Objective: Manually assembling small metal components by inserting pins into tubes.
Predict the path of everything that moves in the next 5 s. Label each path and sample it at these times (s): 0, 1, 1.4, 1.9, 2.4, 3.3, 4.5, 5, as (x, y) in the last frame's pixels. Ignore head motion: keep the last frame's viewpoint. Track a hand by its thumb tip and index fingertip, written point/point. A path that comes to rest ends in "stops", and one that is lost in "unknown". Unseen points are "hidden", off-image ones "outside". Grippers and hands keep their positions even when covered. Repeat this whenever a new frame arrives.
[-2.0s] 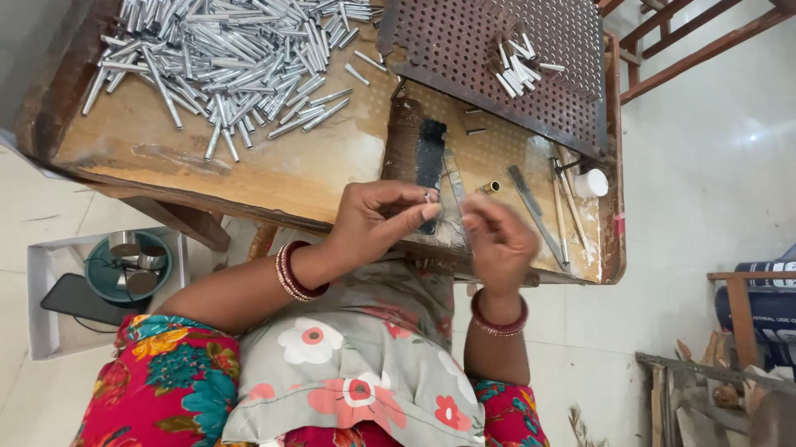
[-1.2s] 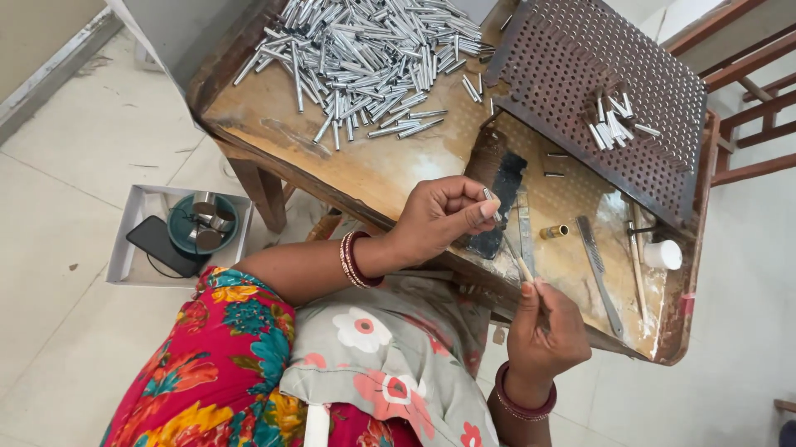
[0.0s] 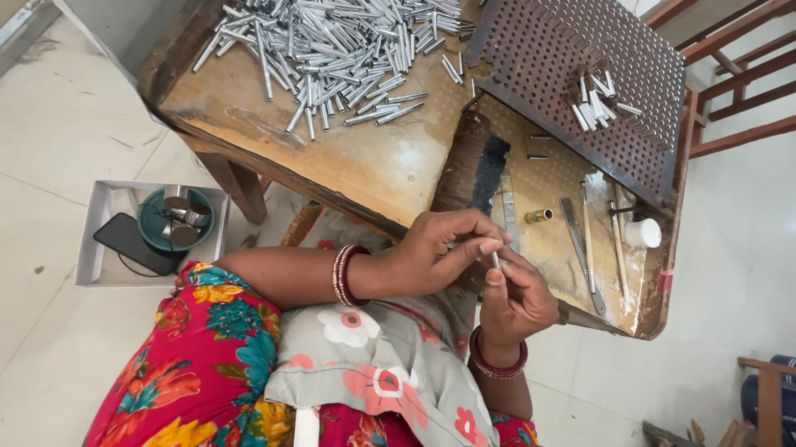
short silver metal tube: (495, 260) (499, 265) (496, 258) (535, 301) (518, 315) hidden hidden hidden
left hand: (491, 245)/(498, 242) (492, 245)/(499, 245) (497, 257)/(508, 258) (473, 312)/(479, 302) (464, 323)/(462, 321) (437, 163)/(447, 133) (444, 170)/(444, 129) (457, 196)/(453, 182)
right hand: (495, 272)/(503, 262) (494, 276)/(502, 264) (486, 289)/(499, 280) (535, 308)/(543, 302) (522, 326)/(523, 317) (570, 159)/(569, 159) (462, 190)/(467, 183) (469, 188)/(473, 186)

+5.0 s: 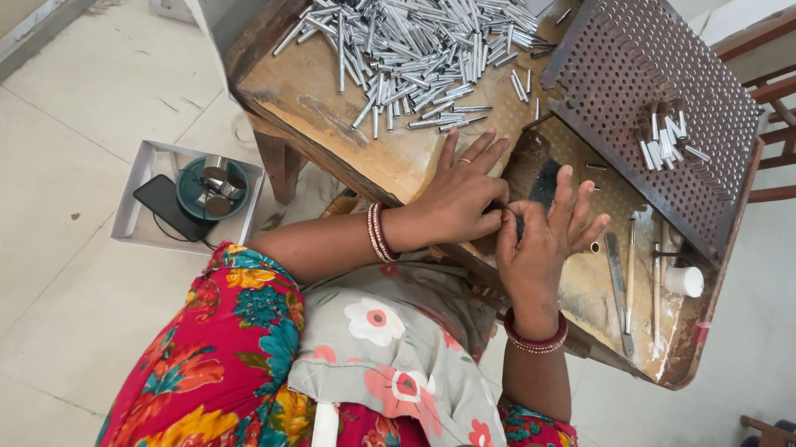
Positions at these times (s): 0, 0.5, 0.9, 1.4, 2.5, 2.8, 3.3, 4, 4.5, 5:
small brass cylinder cup: (592, 247) (592, 247) (592, 247) (592, 247) (608, 242) (601, 240) (591, 238) (587, 239) (600, 237) (600, 237)
small tuft of brown bristles: (504, 211) (545, 240) (577, 243) (609, 245) hidden hidden hidden hidden (609, 265) (573, 267)
left hand: (496, 219)/(494, 204) (529, 231)/(516, 224) (541, 258)/(529, 257) (580, 250)/(634, 174) (594, 233)/(622, 193) (529, 182)/(522, 168) (517, 181)/(512, 171) (514, 185)/(509, 176) (576, 247)/(582, 221) (571, 267)/(562, 264)
right hand: (508, 213)/(513, 212) (545, 243)/(550, 245) (536, 267)/(540, 255) (624, 246)/(618, 248) (577, 237)/(589, 232) (579, 236)/(590, 235) (571, 234)/(579, 237) (596, 232)/(605, 231) (634, 280)/(620, 274) (594, 299)/(588, 277)

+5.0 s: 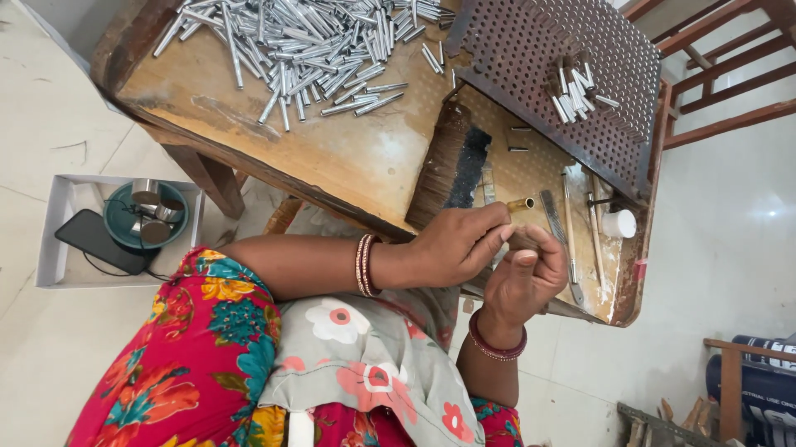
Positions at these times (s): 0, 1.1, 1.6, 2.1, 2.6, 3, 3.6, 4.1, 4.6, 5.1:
short silver metal tube: hidden hidden hidden hidden hidden hidden hidden (500, 230) (484, 221) (484, 239)
small tuft of brown bristles: (512, 231) (507, 223) (543, 224) (542, 222) (545, 223) (544, 223) (535, 225) (506, 233) (509, 240) (495, 243)
left hand: (509, 231)/(502, 230) (495, 219)/(487, 218) (443, 55)/(450, 54) (439, 49)/(449, 38) (428, 50)/(436, 46) (422, 62)/(424, 54) (481, 166)/(497, 165) (496, 242)/(503, 228) (471, 231)/(486, 211) (471, 239)/(479, 229)
right hand: (536, 258)/(529, 239) (503, 227)/(507, 228) (556, 228)/(554, 226) (552, 224)/(552, 225) (553, 225)/(554, 225) (552, 229)/(552, 226) (544, 223)/(542, 222) (518, 237)/(514, 232) (523, 248)/(519, 234) (509, 244)/(503, 237)

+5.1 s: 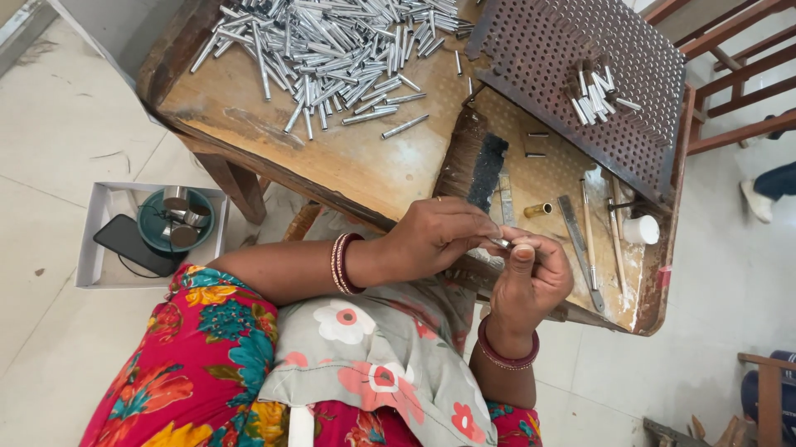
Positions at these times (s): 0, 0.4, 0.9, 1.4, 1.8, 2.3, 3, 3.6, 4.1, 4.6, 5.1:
thin wooden stick with metal tip: (588, 233) (588, 233) (588, 233) (588, 233) (588, 233) (588, 233) (505, 239) (561, 226) (597, 232) stops
short silver metal tube: (499, 242) (496, 248) (494, 245) (498, 249) (493, 243) (486, 201) (475, 184) (486, 211) (503, 261) (492, 260) (489, 264)
left hand: (485, 241)/(494, 231) (483, 246)/(491, 236) (482, 244)/(489, 234) (486, 253)/(491, 241) (469, 243)/(480, 233) (483, 213)/(484, 209) (470, 186)/(475, 185) (485, 224)/(490, 221) (495, 247)/(504, 241) (492, 237)/(488, 239) (486, 235)/(486, 243)
right hand: (525, 247)/(520, 240) (508, 251)/(520, 246) (514, 275)/(535, 245) (491, 304)/(518, 236) (495, 246)/(504, 239) (532, 217)/(538, 206) (516, 262)/(529, 263) (555, 251)/(568, 242) (497, 274)/(507, 256) (488, 273)/(498, 264) (482, 276)/(491, 267)

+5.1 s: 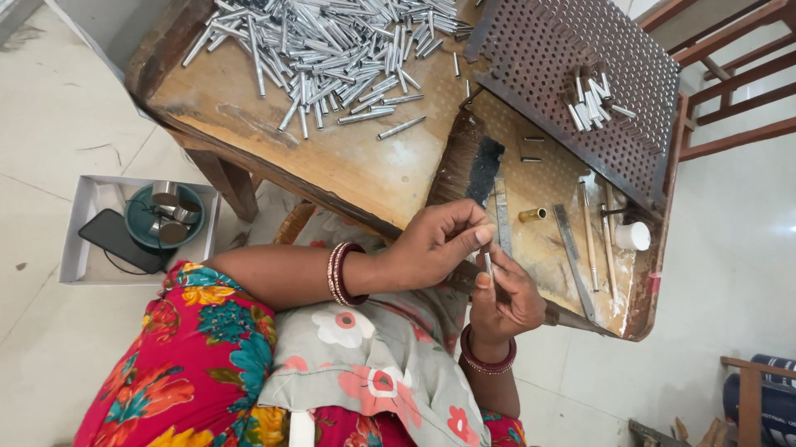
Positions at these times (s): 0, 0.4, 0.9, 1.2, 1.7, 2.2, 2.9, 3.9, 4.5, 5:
short silver metal tube: (488, 263) (494, 258) (527, 291) (517, 304) (519, 302) (566, 192) hidden hidden hidden hidden
small tuft of brown bristles: hidden (507, 241) (528, 276) (515, 291) (516, 290) (563, 177) hidden hidden hidden hidden
small tuft of brown bristles: hidden hidden hidden hidden hidden hidden hidden (439, 207) (487, 235) (554, 231)
left hand: (486, 234)/(484, 242) (495, 261)/(492, 258) (474, 316)/(473, 298) (463, 321)/(462, 303) (464, 316)/(460, 299) (473, 197)/(477, 170) (469, 229)/(471, 141) (434, 216)/(426, 210) (481, 231)/(474, 228) (502, 201)/(500, 165)
right hand: (481, 275)/(489, 266) (470, 288)/(479, 295) (530, 300)/(536, 294) (522, 315)/(524, 308) (522, 315)/(523, 303) (560, 199)/(576, 191) (467, 232)/(478, 218) (443, 210)/(454, 211) (484, 235)/(494, 231) (574, 235)/(568, 237)

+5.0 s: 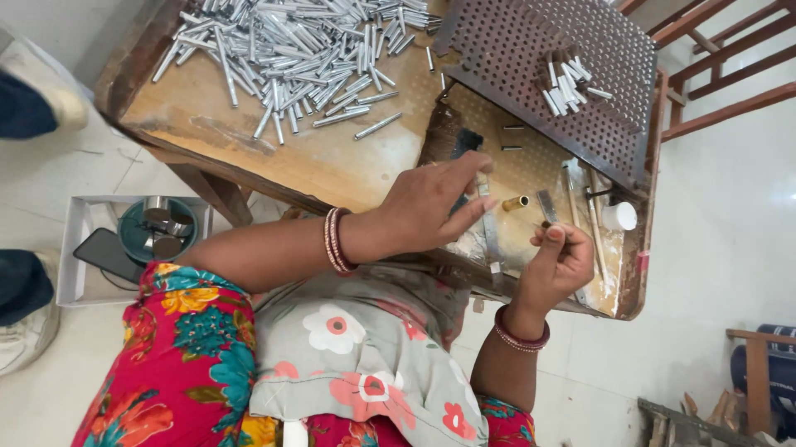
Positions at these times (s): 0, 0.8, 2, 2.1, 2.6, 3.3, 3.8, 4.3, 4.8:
small brass cylinder cup: (515, 202) hidden (545, 208) (539, 208) (541, 206) (527, 207) (523, 198) stops
small tuft of brown bristles: (546, 226) (532, 207) hidden hidden hidden hidden (549, 225) (529, 225) (518, 232)
left hand: (490, 202)/(485, 166) (522, 209)/(557, 167) (466, 168)/(457, 158) (455, 168)/(448, 163) (444, 169)/(439, 162) (439, 176)/(434, 168) (505, 210)/(511, 180) (523, 228)/(515, 231) (502, 219)/(496, 209)
right hand: (565, 229)/(560, 231) (536, 203)/(537, 206) (524, 206)/(538, 205) (516, 209)/(528, 209) (514, 210)/(531, 213) (533, 202)/(542, 199) (572, 231)/(564, 232) (550, 248)/(542, 238) (524, 237)/(529, 231)

